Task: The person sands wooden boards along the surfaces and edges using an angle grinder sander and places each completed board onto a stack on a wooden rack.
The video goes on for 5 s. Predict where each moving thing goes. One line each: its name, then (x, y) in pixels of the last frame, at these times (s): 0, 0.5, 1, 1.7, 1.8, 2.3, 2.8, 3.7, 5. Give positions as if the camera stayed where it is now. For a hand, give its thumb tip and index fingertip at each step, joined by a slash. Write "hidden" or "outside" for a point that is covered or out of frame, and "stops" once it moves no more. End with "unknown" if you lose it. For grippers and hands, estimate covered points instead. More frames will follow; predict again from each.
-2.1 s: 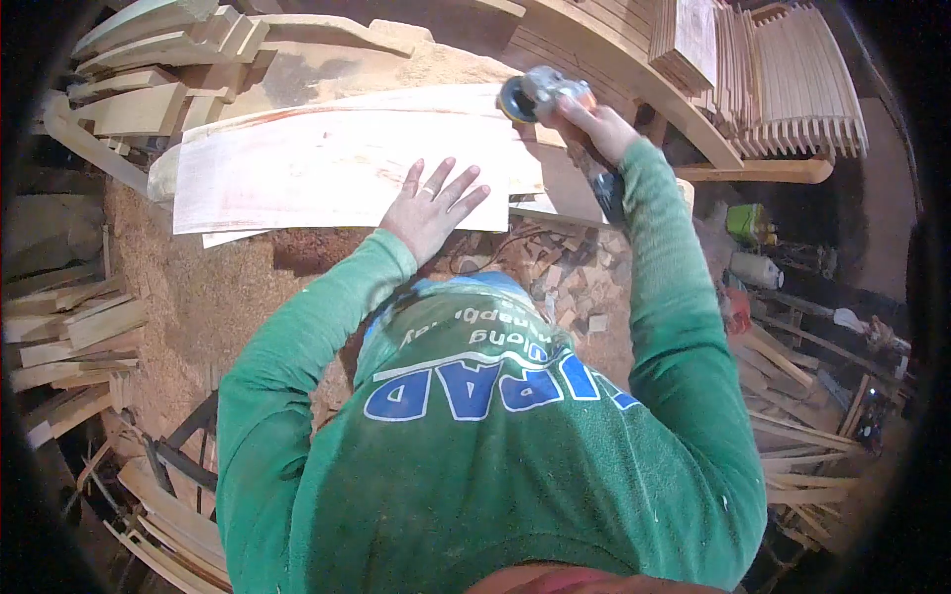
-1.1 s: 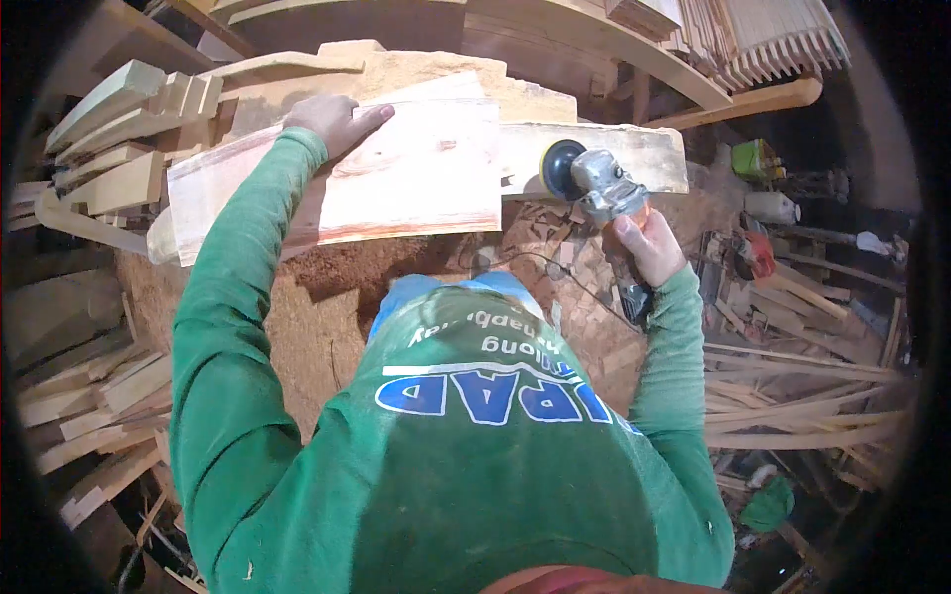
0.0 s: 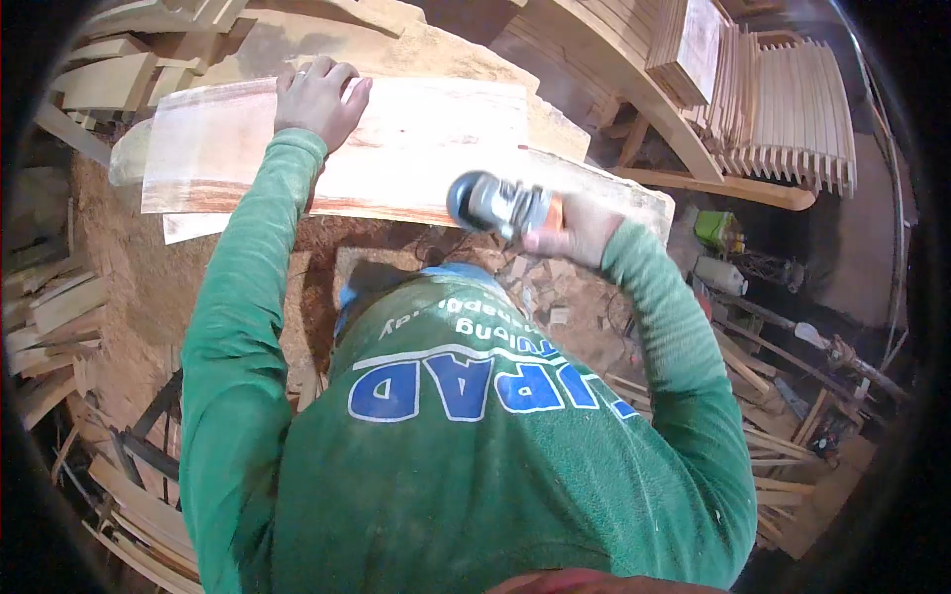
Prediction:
orange and grey angle grinder sander: (532, 212) (535, 189) (544, 193) (520, 216) (529, 177) (515, 223) (601, 185) (650, 285) (111, 317)
pale wooden board with reddish edge streak: (342, 151) (342, 151) (342, 151) (342, 151) (342, 151) (342, 151) (350, 145) (375, 154) (171, 234)
pale wooden board: (192, 227) (192, 227) (192, 227) (192, 227) (192, 227) (192, 227) (192, 227) (383, 132) (121, 252)
left hand: (364, 84)/(348, 78) (364, 84)/(349, 76) (364, 84)/(348, 75) (364, 83)/(342, 76) (364, 82)/(342, 76) (365, 83)/(343, 78) (310, 92)/(275, 84) (324, 146)/(263, 129) (168, 256)/(164, 222)
right hand: (525, 242)/(516, 183) (524, 219)/(522, 183) (541, 220)/(541, 195) (523, 243)/(511, 188) (525, 216)/(519, 181) (512, 240)/(497, 175) (595, 168)/(580, 181) (638, 295)/(635, 274) (114, 371)/(130, 308)

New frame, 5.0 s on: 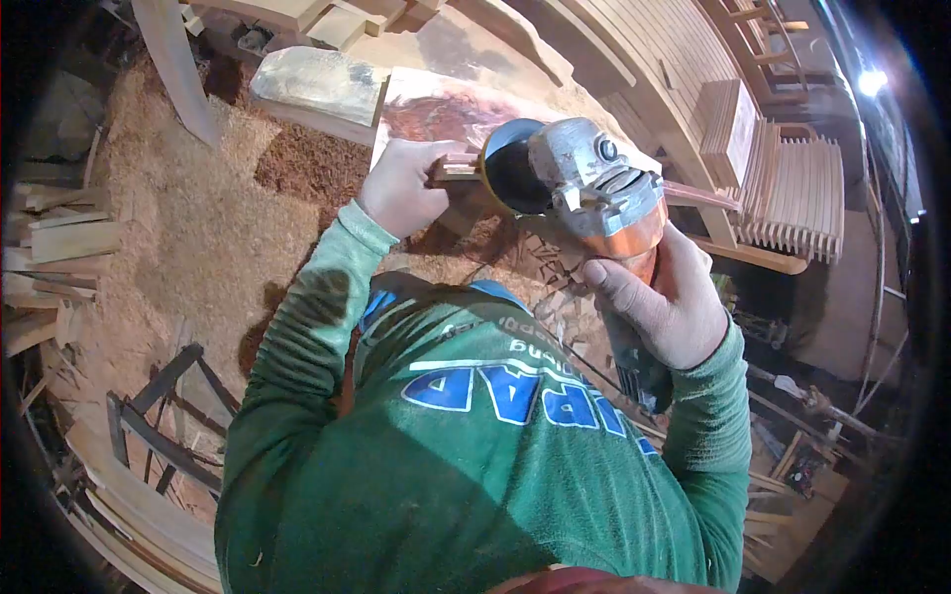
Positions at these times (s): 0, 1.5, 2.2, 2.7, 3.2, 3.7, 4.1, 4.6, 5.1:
orange and grey angle grinder sander: (612, 223) (755, 244) (742, 240) (635, 234) (637, 232) (740, 248) (761, 250) (773, 257) (743, 262)
pale wooden board with reddish edge streak: (464, 174) (579, 188) (568, 187) (466, 180) (468, 183) (575, 190) (572, 188) (580, 187) (621, 187)
pale wooden board: (462, 159) (605, 176) (595, 173) (483, 165) (498, 162) (603, 176) (596, 176) (601, 175) (660, 182)
left hand: (460, 193)/(474, 158) (450, 188)/(447, 158) (455, 187)/(452, 157) (468, 190)/(478, 165) (465, 186)/(470, 158) (460, 187)/(461, 158) (444, 189)/(428, 159) (434, 186)/(414, 158) (565, 188)/(564, 158)
right hand: (592, 276)/(592, 224) (748, 252)/(741, 238) (737, 254)/(730, 235) (619, 283)/(621, 206) (629, 280)/(637, 214) (732, 268)/(732, 244) (756, 258)/(750, 239) (769, 254)/(765, 258) (738, 284)/(731, 256)

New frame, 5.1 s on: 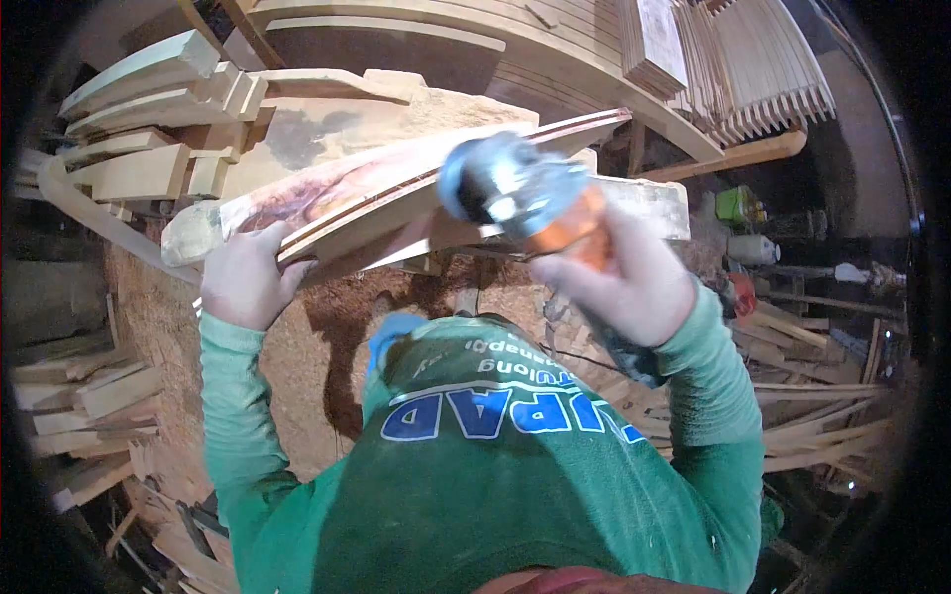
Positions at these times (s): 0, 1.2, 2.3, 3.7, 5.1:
orange and grey angle grinder sander: (557, 223) (665, 170) (680, 317) (387, 224) (246, 285)
pale wooden board with reddish edge streak: (394, 211) (454, 190) (442, 205) (307, 234) (258, 263)
pale wooden board: (386, 192) (448, 173) hidden (295, 211) (251, 253)
left hand: (303, 266)/(284, 241) (302, 269)/(278, 245) (461, 198)/(436, 146) (234, 293)/(220, 266) (231, 300)/(218, 278)
right hand: (544, 271)/(540, 222) (652, 190)/(652, 161) (674, 318)/(672, 307) (367, 272)/(398, 211) (247, 335)/(253, 270)

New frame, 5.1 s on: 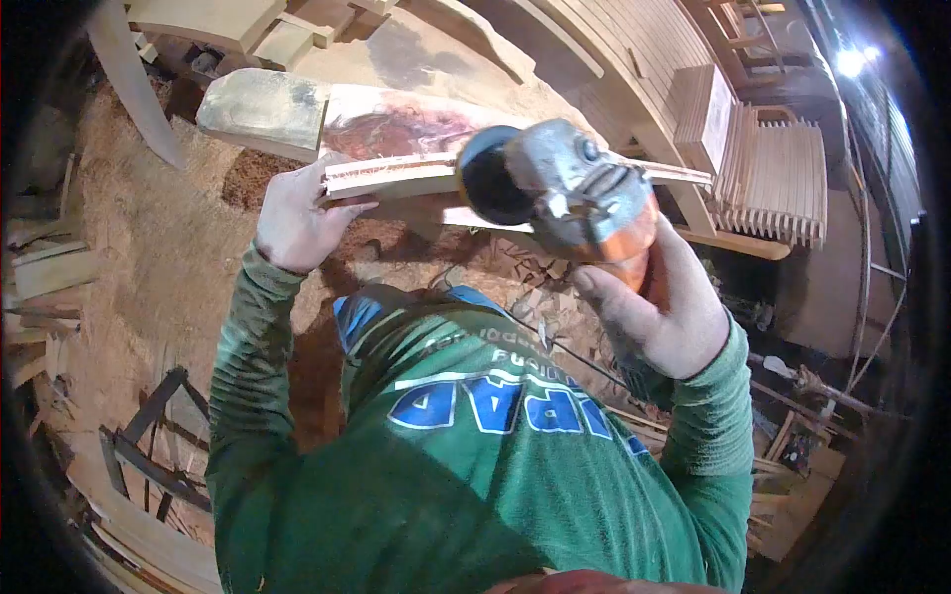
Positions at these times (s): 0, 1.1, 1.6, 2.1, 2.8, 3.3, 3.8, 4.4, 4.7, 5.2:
orange and grey angle grinder sander: (602, 230) (749, 224) (710, 222) (552, 233) (615, 220) (712, 221) (748, 217) (724, 219) (639, 221) (726, 218)
pale wooden board with reddish edge streak: (438, 178) (462, 174) (457, 172) (419, 173) (446, 195) (446, 182) (447, 175) (455, 167) (405, 178) (459, 181)
pale wooden board: (434, 162) (538, 160) (510, 161) (389, 170) (447, 169) (506, 159) (523, 157) (539, 151) (463, 159) (552, 162)
left hand: (365, 203)/(360, 169) (342, 202)/(340, 181) (364, 203)/(359, 177) (360, 205)/(357, 176) (364, 207)/(364, 175) (348, 210)/(353, 186) (324, 210)/(319, 189) (389, 193)/(376, 154) (389, 202)/(366, 166) (400, 201)/(382, 162)
right hand: (588, 281)/(593, 214) (744, 231)/(737, 225) (703, 237)/(698, 217) (535, 284)/(550, 191) (594, 263)/(602, 196) (704, 237)/(700, 204) (740, 226)/(734, 218) (716, 240)/(713, 221) (630, 274)/(630, 207) (717, 232)/(710, 215)

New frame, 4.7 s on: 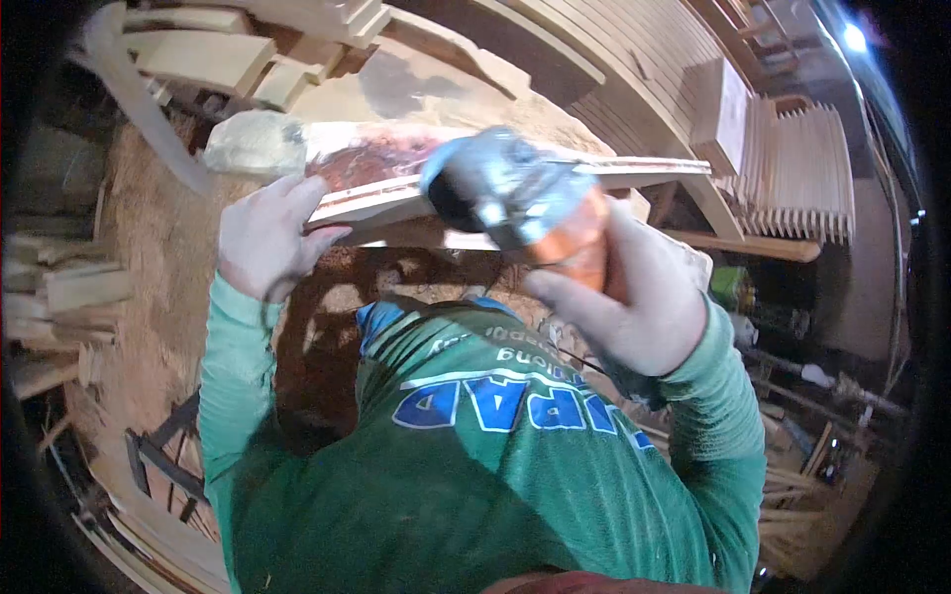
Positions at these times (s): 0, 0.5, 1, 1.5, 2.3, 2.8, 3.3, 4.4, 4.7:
orange and grey angle grinder sander: (557, 230) (714, 216) (763, 261) (747, 272) (730, 270) (586, 173) (405, 159) (530, 168) (517, 157)
pale wooden board with reddish edge streak: (409, 203) (463, 203) (482, 163) (468, 141) (449, 172) (449, 172) (471, 183) (679, 188) (754, 191)
pale wooden board: (404, 186) (507, 177) (597, 161) (613, 142) hidden hidden hidden hidden hidden
left hand: (338, 233)/(312, 203) (345, 232)/(322, 199) (554, 205)/(552, 142) (612, 181)/(589, 128) (686, 298)/(665, 301) (582, 266)/(571, 241) (448, 230)/(423, 199) (555, 214)/(519, 194) (539, 216)/(503, 197)
right hand: (541, 291)/(554, 216) (702, 233)/(698, 214) (769, 257)/(752, 259) (747, 270)/(738, 264) (730, 265)/(721, 260) (593, 190)/(577, 175) (617, 201)/(627, 207) (778, 254)/(766, 236) (783, 252)/(779, 240)

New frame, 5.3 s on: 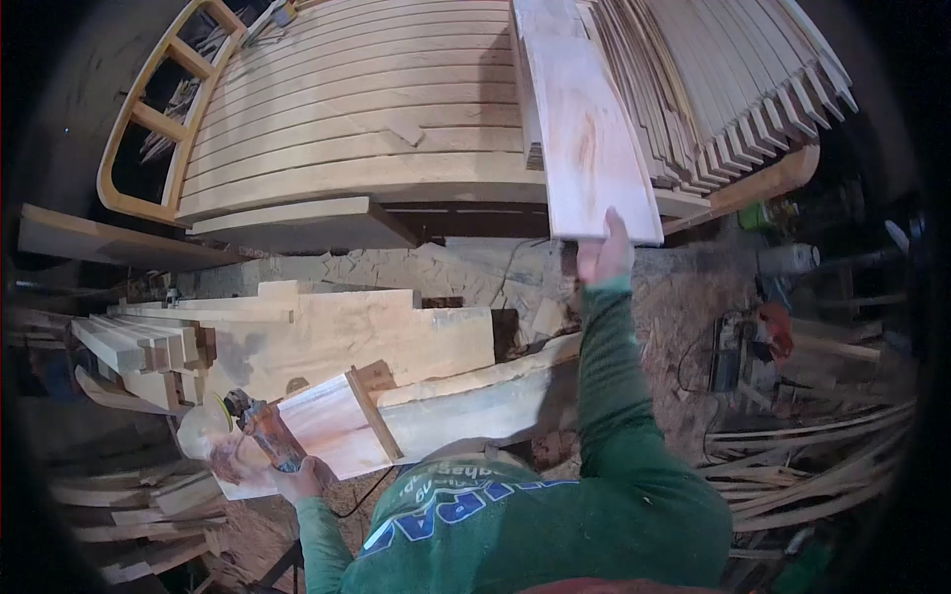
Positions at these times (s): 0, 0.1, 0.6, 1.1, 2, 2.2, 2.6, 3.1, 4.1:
orange and grey angle grinder sander: (269, 434) (270, 433) (274, 434) (274, 436) (275, 436) (277, 436) (276, 434) (274, 432) (419, 535)
pale wooden board with reddish edge streak: (588, 131) (580, 100) (555, 74) (546, 72) (541, 83) (543, 104) stops
left hand: (307, 461)/(275, 459) (308, 460)/(276, 458) (308, 462)/(268, 461) (307, 461)/(271, 458) (306, 460)/(270, 459) (305, 458)/(269, 458) (307, 456)/(273, 454) (307, 458)/(281, 455) (398, 564)/(403, 542)
right hand: (612, 209)/(609, 199) (603, 173)/(594, 171) (577, 151)/(578, 155) (567, 136)/(555, 151) (559, 128)/(553, 149) (556, 153)/(557, 172) (600, 235)/(605, 248) (407, 348)/(412, 348) (414, 525)/(418, 514)

